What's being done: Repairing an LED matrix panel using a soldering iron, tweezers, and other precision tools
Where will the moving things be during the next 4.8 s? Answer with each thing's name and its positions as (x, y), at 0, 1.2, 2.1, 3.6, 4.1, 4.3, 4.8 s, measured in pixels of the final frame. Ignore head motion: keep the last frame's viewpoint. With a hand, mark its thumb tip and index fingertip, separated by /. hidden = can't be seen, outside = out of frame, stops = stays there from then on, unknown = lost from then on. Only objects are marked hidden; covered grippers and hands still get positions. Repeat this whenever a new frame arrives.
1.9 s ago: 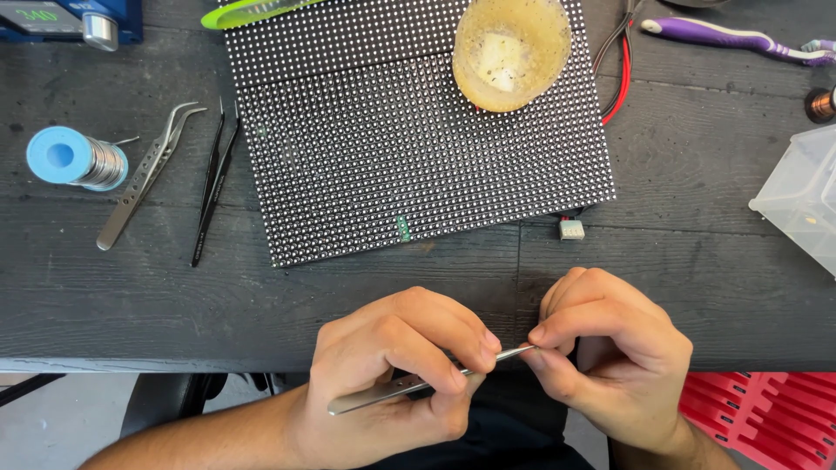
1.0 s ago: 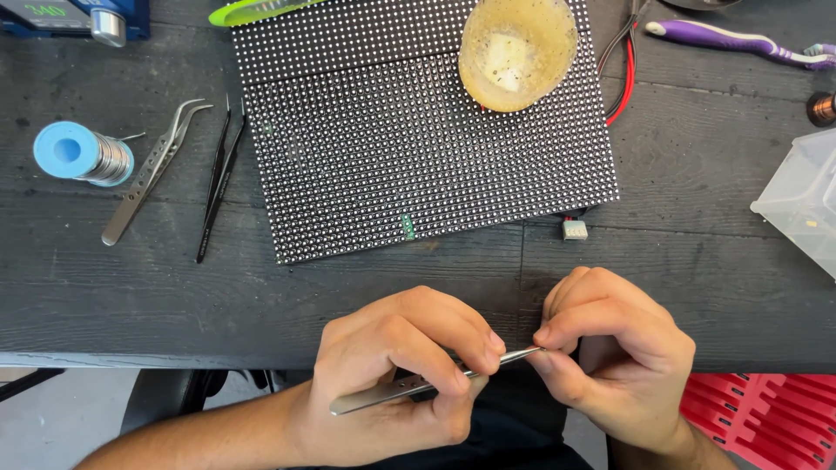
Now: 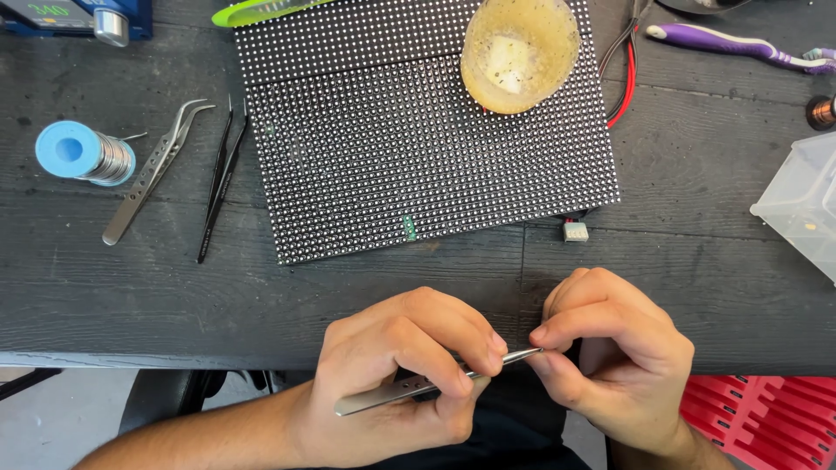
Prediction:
straight silver tweezers: (428, 383) (427, 381) (428, 380) (423, 393) (377, 448) (320, 433) (316, 406)
tiny LED component: hidden (541, 352) (539, 351) (536, 363) (466, 442) (394, 442) hidden
left hand: (486, 378)/(456, 392) (491, 372)/(453, 388) (494, 372)/(457, 388) (488, 391)/(450, 402) (425, 435)/(398, 466) (372, 435)/(332, 467) (354, 424)/(342, 424)
right hand: (535, 352)/(540, 340) (533, 356)/(552, 347) (529, 356)/(543, 344) (541, 379)/(546, 336) (541, 375)/(569, 413) (539, 353)/(562, 390) (534, 346)/(543, 360)

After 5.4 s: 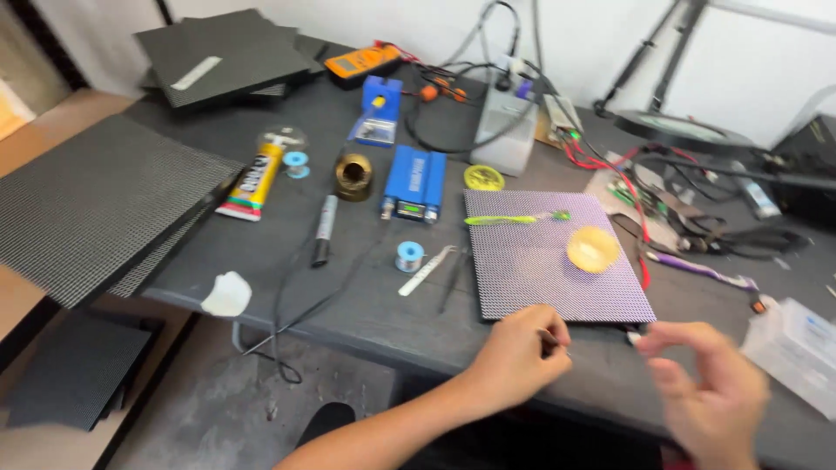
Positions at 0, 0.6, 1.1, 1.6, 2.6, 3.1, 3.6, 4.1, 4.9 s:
straight silver tweezers: (549, 339) (552, 354) (559, 358) (555, 347) (574, 333) stops
yellow and blue soldering iron: (374, 108) (374, 108) (366, 122) (578, 197) (640, 363) (631, 366) stops
left hand: (557, 355)/(560, 345) (558, 366)/(558, 352) (560, 372)/(561, 358) (566, 354)/(571, 346) (583, 329)/(588, 327) stops
right hand: (659, 362)/(656, 333) (385, 125)/(377, 91) (366, 117)/(372, 115) (595, 227)/(556, 186) (690, 400)/(647, 389) (672, 402)/(635, 387) stops

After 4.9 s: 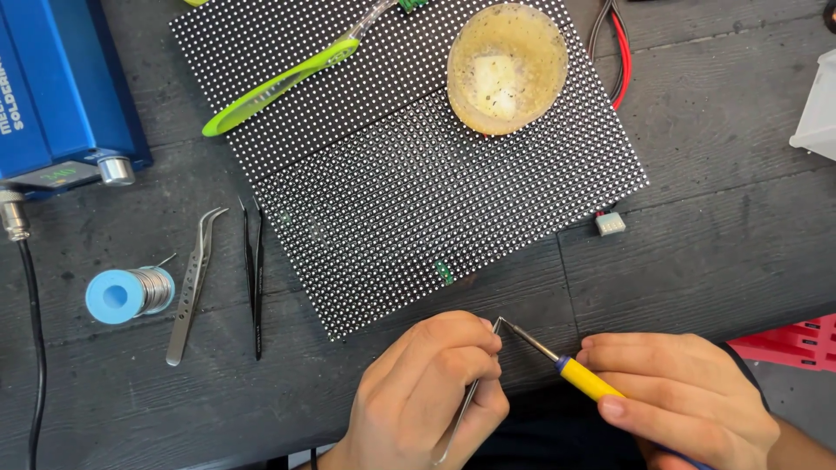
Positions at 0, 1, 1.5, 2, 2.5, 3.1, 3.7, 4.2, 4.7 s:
straight silver tweezers: (469, 396) (467, 394) (466, 394) (463, 395) (465, 394) (467, 393) (468, 395) (466, 399) (455, 444)
tiny LED component: (500, 319) (500, 317) (498, 318) (497, 318) (497, 316) (499, 316) (500, 318) (500, 322) (493, 381)
left hand: (488, 356)/(490, 371) (484, 356)/(487, 372) (486, 352)/(487, 373) (479, 358)/(484, 372) (480, 356)/(487, 373) (480, 356)/(487, 373) (484, 355)/(490, 377) (486, 362)/(489, 379) (462, 411)/(479, 432)
right hand: outside/(608, 404) (673, 468)/(605, 403) (671, 469)/(604, 403) outside/(605, 404) (677, 466)/(602, 404) (679, 468)/(605, 404) (678, 469)/(601, 404) outside/(603, 407) (644, 441)/(621, 393)

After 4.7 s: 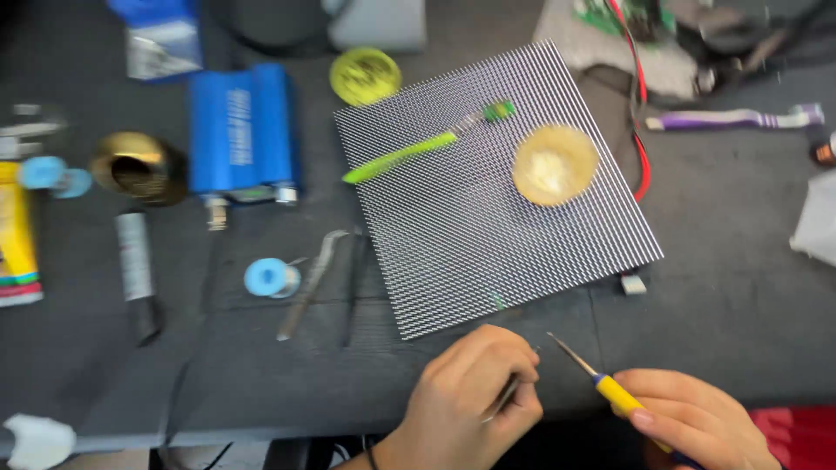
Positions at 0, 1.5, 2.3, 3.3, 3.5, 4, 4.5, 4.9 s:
straight silver tweezers: (507, 390) hidden hidden hidden hidden (501, 425) (528, 392) (525, 388)
yellow and blue soldering iron: (622, 397) (117, 174) outside (139, 2) (132, 4) (132, 4) (132, 4) hidden
tiny LED component: (538, 347) hidden hidden hidden hidden hidden (568, 373) (571, 363)
left hand: (513, 373)/(527, 377) (490, 437)/(496, 405) (500, 425)/(511, 393) (521, 437)/(517, 420) (507, 447)/(508, 438) (518, 423)/(519, 429) (540, 384)/(547, 398) (549, 374)/(552, 389)
right hand: (663, 464)/(641, 415) (6, 228)/(54, 222) outside (154, 56)/outside (100, 45)/(79, 27) (574, 460)/(689, 439) (616, 392)/(651, 381) (595, 382)/(615, 352)

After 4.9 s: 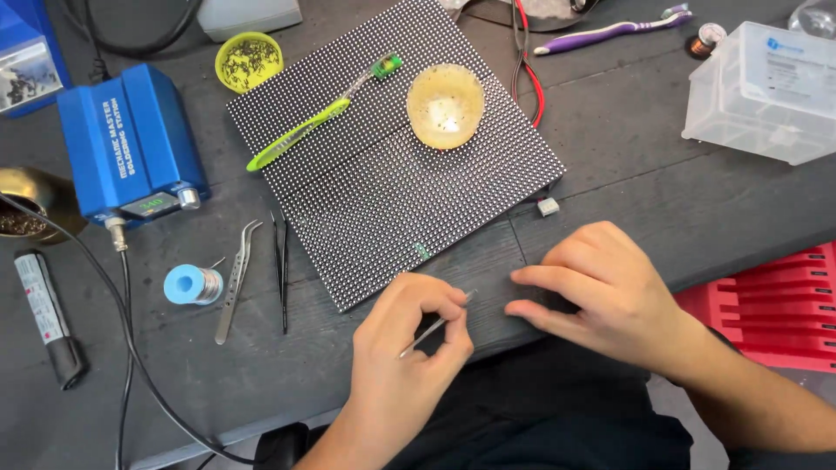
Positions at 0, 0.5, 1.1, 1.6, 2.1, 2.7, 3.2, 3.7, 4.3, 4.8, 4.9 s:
straight silver tweezers: (432, 328) (436, 325) (438, 334) (450, 343) (466, 344) (472, 307) (496, 297) (517, 289) (500, 364) (474, 340) (474, 338)
left hand: (456, 309)/(453, 321) (457, 304)/(455, 316) (463, 315)/(457, 327) (473, 321)/(472, 335) (493, 317)/(486, 328) (467, 270)/(460, 272) unknown
right hand: (509, 308)/(518, 275) (474, 299)/(479, 275) (489, 277)/(493, 277) (495, 296)/(494, 293) (526, 288)/(529, 281) (566, 278)/(549, 269) (590, 275)/(571, 263) (614, 284)/(593, 272) (546, 279)/(534, 272) (533, 281)/(529, 272) (534, 284)/(530, 273)

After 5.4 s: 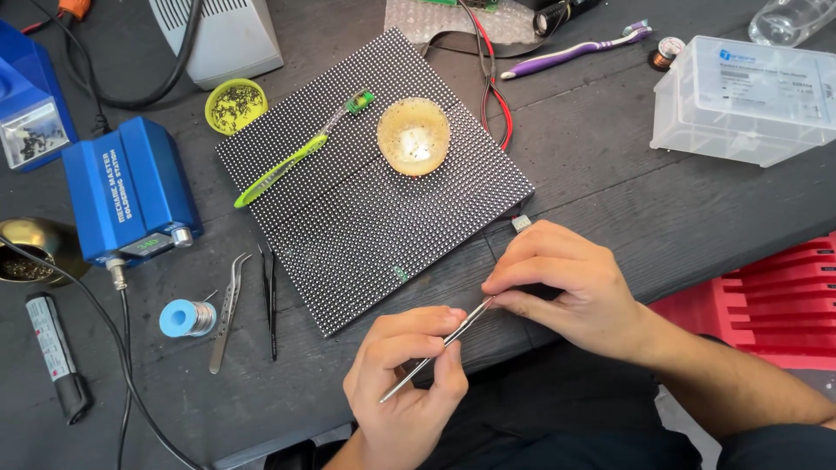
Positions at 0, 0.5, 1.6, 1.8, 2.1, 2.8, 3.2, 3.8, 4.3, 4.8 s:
straight silver tweezers: (434, 352) (432, 356) (413, 358) (415, 357) (421, 358) (427, 364) (425, 364) (432, 368) (437, 368) (321, 355)
left hand: (454, 337)/(438, 349) (452, 338)/(441, 351) (430, 345)/(413, 358) (432, 345)/(414, 358) (438, 343)/(424, 359) (448, 347)/(435, 361) (445, 345)/(432, 364) (453, 353)/(437, 369) (458, 346)/(442, 370) (344, 331)/(332, 338)
right hand: (490, 301)/(488, 289) (487, 306)/(485, 294) (483, 302)/(507, 290) (480, 310)/(489, 281) (491, 315)/(492, 263) (494, 310)/(499, 257) (493, 312)/(497, 262) (498, 313)/(491, 269) (511, 299)/(508, 265) (487, 281)/(482, 257)

